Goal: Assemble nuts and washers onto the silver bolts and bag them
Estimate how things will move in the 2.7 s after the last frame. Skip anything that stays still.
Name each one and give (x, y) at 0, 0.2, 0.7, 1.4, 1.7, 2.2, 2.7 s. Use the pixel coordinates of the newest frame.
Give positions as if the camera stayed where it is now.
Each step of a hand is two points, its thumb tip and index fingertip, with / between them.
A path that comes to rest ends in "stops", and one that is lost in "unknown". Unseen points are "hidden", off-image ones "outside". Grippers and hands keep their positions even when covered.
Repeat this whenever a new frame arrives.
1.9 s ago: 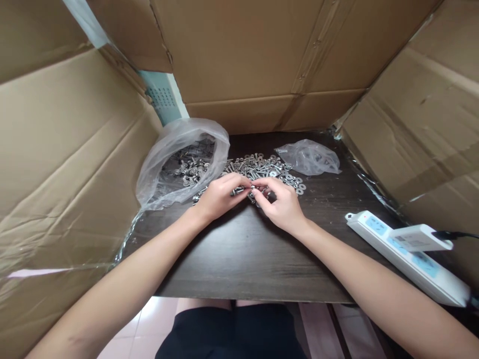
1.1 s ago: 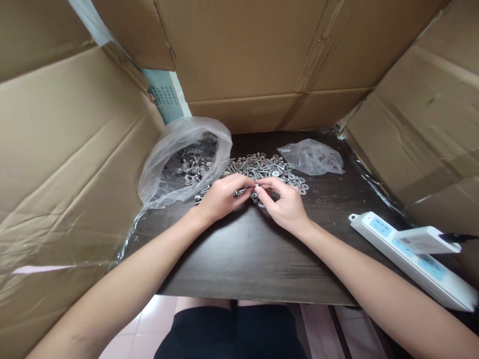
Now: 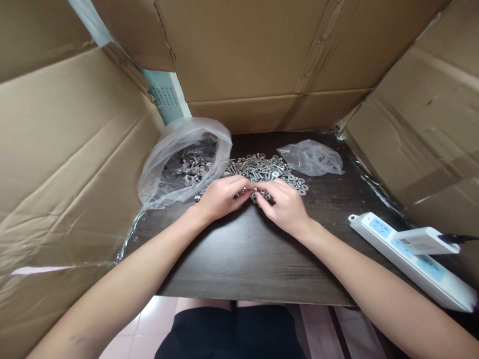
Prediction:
right hand: (259, 192)/(252, 190) (257, 193)/(253, 191) (260, 189)/(264, 204) (258, 192)/(258, 199) (261, 190)/(261, 197) (252, 197)/(267, 210) (250, 200)/(268, 212)

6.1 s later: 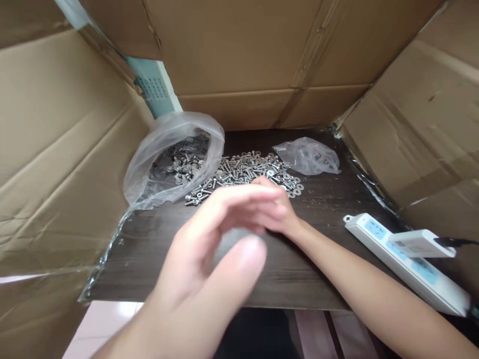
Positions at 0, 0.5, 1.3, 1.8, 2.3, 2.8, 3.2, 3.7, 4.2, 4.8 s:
left hand: (260, 225)/(274, 195) (248, 188)/(250, 189) (245, 187)/(239, 197) (244, 188)/(239, 197) (245, 187)/(251, 190) (247, 186)/(250, 189) (247, 186)/(249, 186) (246, 186)/(237, 199) (245, 187)/(246, 188) (244, 189)/(246, 185)

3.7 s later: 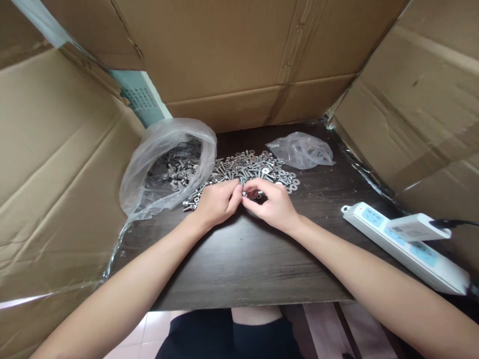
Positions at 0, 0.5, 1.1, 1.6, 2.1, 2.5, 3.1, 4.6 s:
left hand: (241, 187)/(234, 200) (240, 188)/(242, 189) stops

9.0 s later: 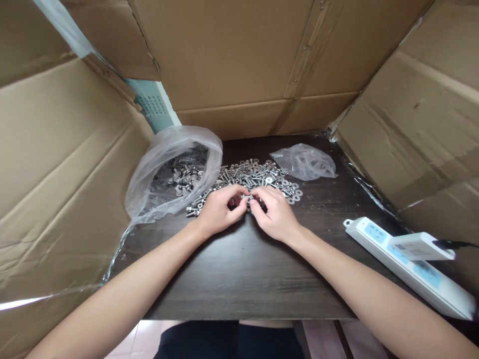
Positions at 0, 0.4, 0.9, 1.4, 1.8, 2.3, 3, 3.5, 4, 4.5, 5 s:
right hand: (252, 199)/(250, 202) (252, 197)/(250, 204) (252, 199)/(248, 200) (252, 200)/(249, 202) (251, 199)/(247, 202) (251, 199)/(247, 201) (252, 200)/(248, 199) (251, 199)/(246, 199) (251, 197)/(247, 196) (253, 197)/(250, 199) (255, 193)/(260, 209)

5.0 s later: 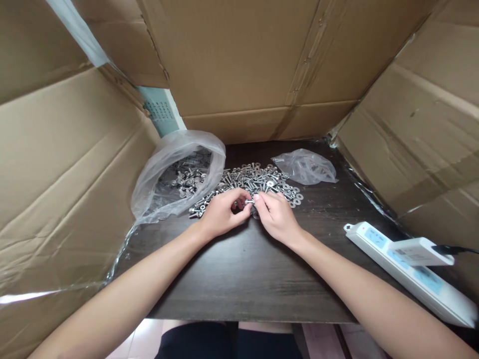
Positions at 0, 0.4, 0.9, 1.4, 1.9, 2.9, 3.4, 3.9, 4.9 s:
small silver nut: (254, 200) (253, 200) hidden hidden hidden (247, 223) (259, 198) (253, 197) (254, 196)
left hand: (250, 206)/(252, 201) (248, 205)/(249, 201) (246, 201)/(248, 197) stops
right hand: (256, 196)/(262, 211) (256, 201)/(251, 202) (258, 206)/(249, 195) (257, 204)/(246, 194) (262, 203)/(254, 187) (250, 224)/(250, 229) (260, 200)/(256, 197) (251, 199)/(251, 195) (257, 199)/(254, 195)

